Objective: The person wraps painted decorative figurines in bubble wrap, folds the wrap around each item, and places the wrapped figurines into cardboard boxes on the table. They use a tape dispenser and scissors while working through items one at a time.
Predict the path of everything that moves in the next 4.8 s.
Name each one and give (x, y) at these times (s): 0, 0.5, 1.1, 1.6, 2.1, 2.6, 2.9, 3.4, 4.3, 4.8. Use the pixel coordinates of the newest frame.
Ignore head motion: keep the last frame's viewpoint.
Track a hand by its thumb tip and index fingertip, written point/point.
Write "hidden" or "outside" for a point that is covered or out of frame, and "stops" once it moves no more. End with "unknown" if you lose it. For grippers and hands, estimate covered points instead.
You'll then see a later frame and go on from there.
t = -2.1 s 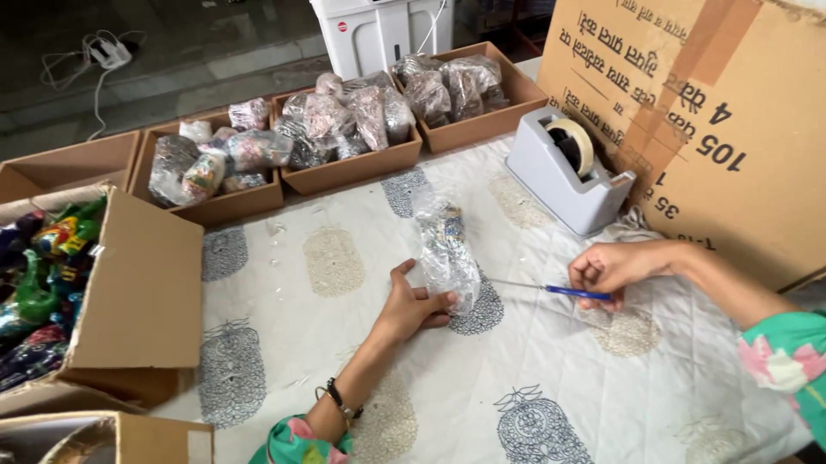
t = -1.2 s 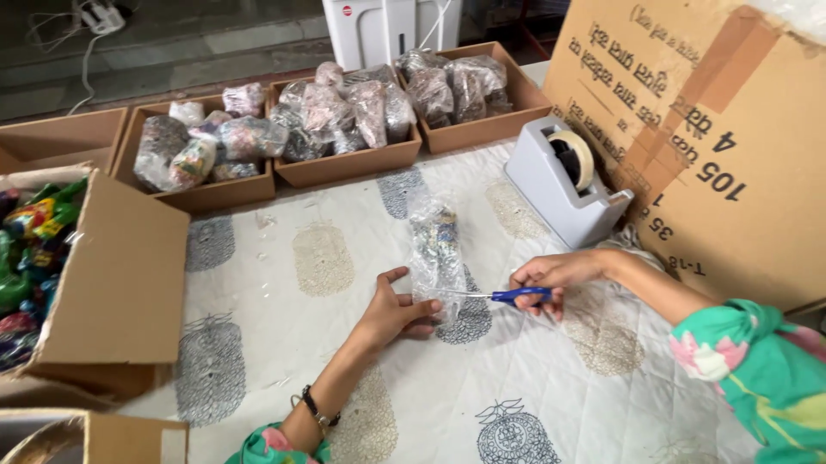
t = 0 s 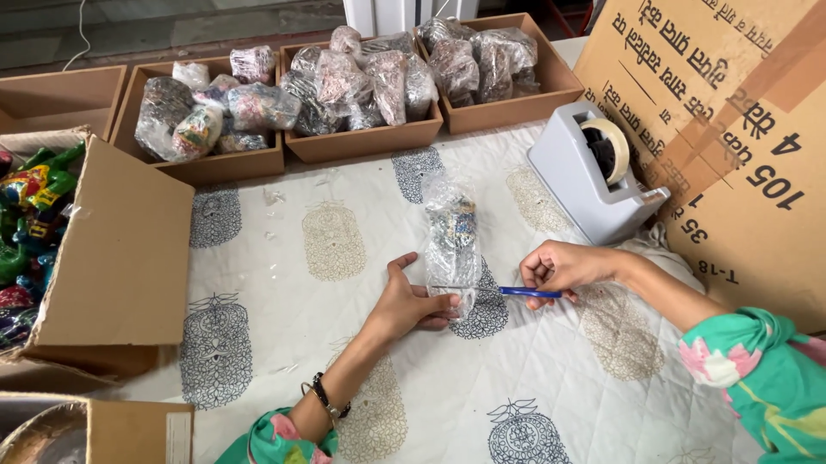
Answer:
blue-handled scissors: (501, 291) (499, 292) (494, 293) (494, 292) (540, 282) (599, 291) stops
small bubble wrap scrap: hidden hidden hidden (462, 307) (454, 303) (459, 309) (477, 304) (498, 294) outside hidden
left hand: (454, 298)/(409, 259) (458, 301)/(407, 260) (464, 300)/(410, 262) (465, 301)/(410, 260) (459, 303)/(413, 265) (455, 311)/(446, 292) (476, 296)/(488, 280) (480, 288)/(473, 241) (449, 268)/(437, 241) (436, 260)/(412, 232)
right hand: (533, 303)/(540, 299) (527, 308)/(537, 301) (519, 308)/(535, 302) (522, 308)/(532, 303) (567, 305)/(591, 293) (535, 326)/(532, 288) (492, 320)/(487, 301) (514, 315)/(507, 292) outside outside

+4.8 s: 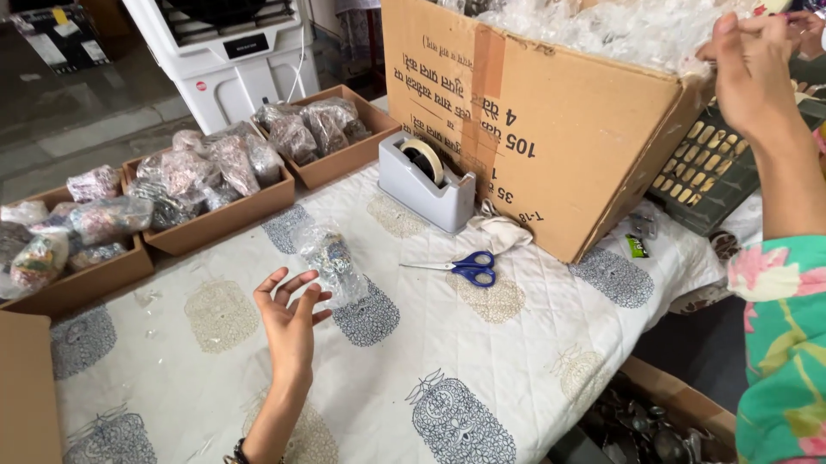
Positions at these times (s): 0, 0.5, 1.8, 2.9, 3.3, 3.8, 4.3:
bubble-wrapped painted figurine: (330, 263) (330, 263) (323, 276) (326, 284) stops
left hand: (311, 287)/(286, 273) (286, 284)/(272, 276) (337, 328)/(347, 310) (328, 297)/(308, 276) (332, 298)/(307, 280) (329, 298)/(309, 283) (336, 293)/(274, 284)
right hand: (727, 27)/(698, 56) (490, 204)/(480, 197) (361, 285)/(353, 276) (349, 305)/(351, 279) (351, 297)/(358, 278) (340, 291)/(344, 261) (349, 291)/(353, 243)

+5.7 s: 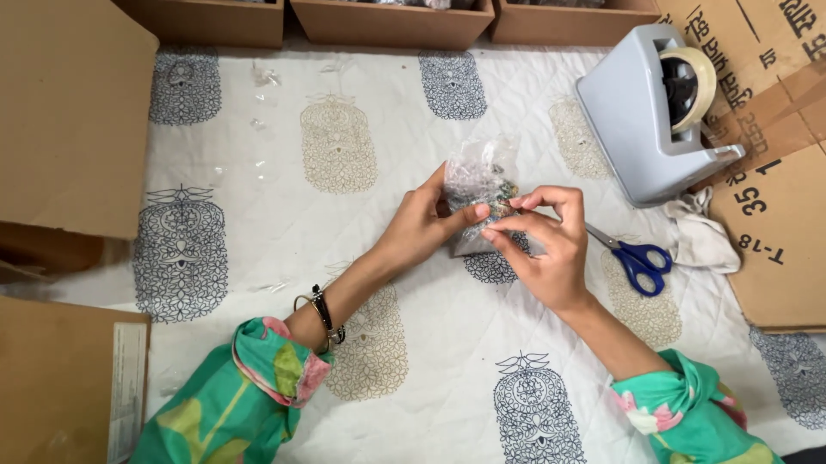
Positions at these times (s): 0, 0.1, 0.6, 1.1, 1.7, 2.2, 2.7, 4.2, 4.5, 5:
bubble-wrapped painted figurine: (481, 196) (484, 199) (490, 198) (490, 199) (483, 193) (485, 193) (489, 196) (482, 194) (486, 191) (482, 179)
left hand: (487, 209)/(480, 168) (489, 212)/(483, 172) (500, 243)/(491, 178) (490, 228)/(489, 189) (485, 216)/(482, 185) (486, 218)/(484, 186) (486, 221)/(486, 185) (485, 218)/(481, 178) (489, 208)/(482, 173) (485, 193)/(474, 159)
right hand: (489, 230)/(497, 224) (488, 232)/(500, 222) (498, 229)/(542, 163) (526, 204)/(535, 169) (494, 231)/(514, 210) (494, 232)/(503, 222) (500, 229)/(527, 184) (508, 212)/(538, 165) (639, 154)/(656, 138) (769, 98)/(777, 95)

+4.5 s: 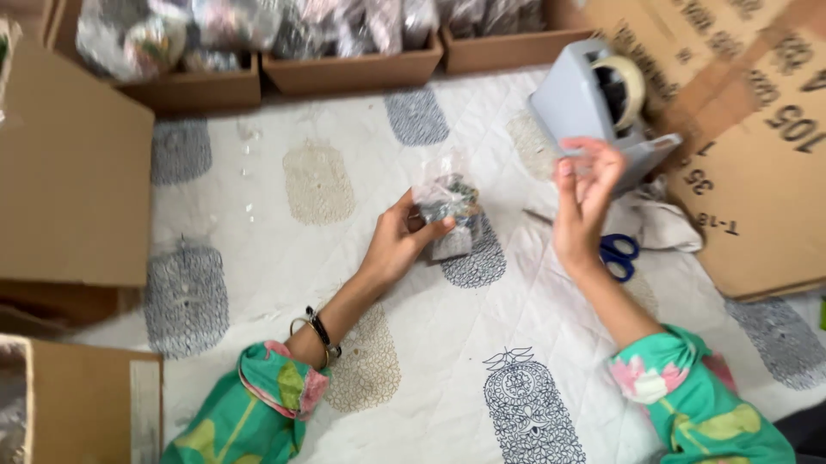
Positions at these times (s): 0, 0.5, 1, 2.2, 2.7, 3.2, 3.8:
strip of clear tape: hidden hidden hidden (644, 139) (650, 145) (655, 145) (556, 198)
right hand: (568, 160)/(583, 145) (672, 98)/(681, 94) (645, 133)/(653, 134) (657, 137)/(654, 131) (659, 149)/(678, 136) (655, 169)/(673, 155) (552, 211)/(555, 199)

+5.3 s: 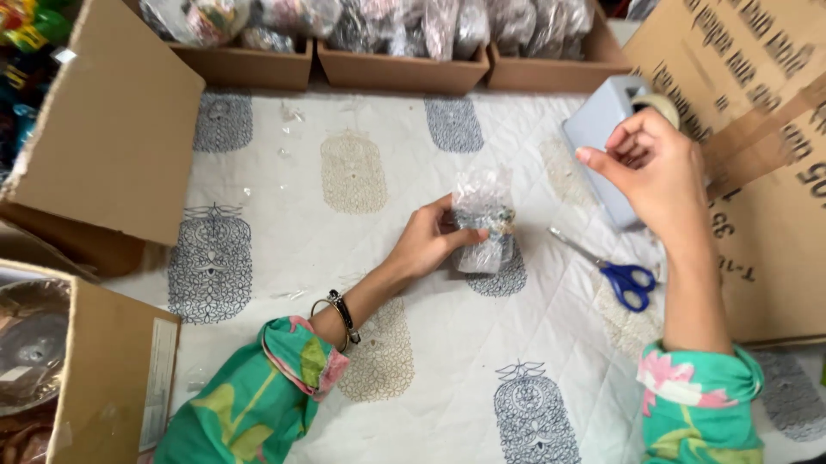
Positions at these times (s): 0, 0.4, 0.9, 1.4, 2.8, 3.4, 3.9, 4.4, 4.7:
bubble-wrapped painted figurine: (483, 227) (471, 207) (466, 213) (466, 219) (463, 206) (473, 206) (473, 204) (486, 208) (493, 213)
left hand: (483, 236)/(481, 204) (474, 226)/(452, 180) (457, 191)/(458, 191) (462, 180)/(447, 155) (447, 183)/(460, 187) (462, 185)/(473, 181) (469, 196)/(475, 179) (447, 219)/(484, 177) (471, 224)/(487, 176)
right hand: (571, 165)/(603, 153) (484, 220)/(491, 187) (472, 220)/(488, 180) (464, 235)/(482, 200) (475, 223)/(473, 201) (477, 220)/(499, 193) (479, 218)/(473, 196) (479, 219)/(513, 181) (485, 220)/(498, 181)

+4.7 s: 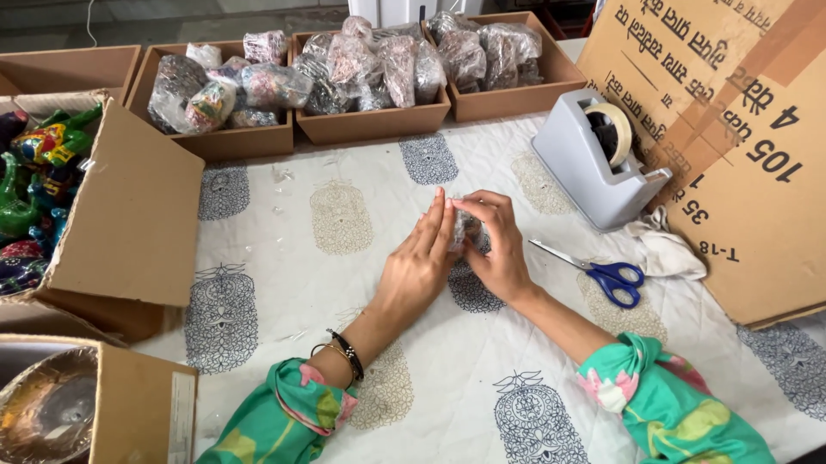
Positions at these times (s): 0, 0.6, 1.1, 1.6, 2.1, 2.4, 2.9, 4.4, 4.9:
left hand: (446, 245)/(449, 199) (491, 295)/(466, 213) (493, 295)/(477, 217) (459, 239)/(433, 192) (457, 239)/(448, 210) (457, 241)/(450, 209) (458, 243)/(454, 211) (468, 250)/(454, 223) (469, 265)/(464, 234)
right hand: (459, 240)/(461, 202) (478, 218)/(470, 207) (480, 209)/(479, 198) (472, 212)/(481, 195) (464, 214)/(468, 207) (466, 215)/(471, 209) (475, 217)/(471, 216) (472, 211)/(473, 209) (471, 216)/(471, 215)

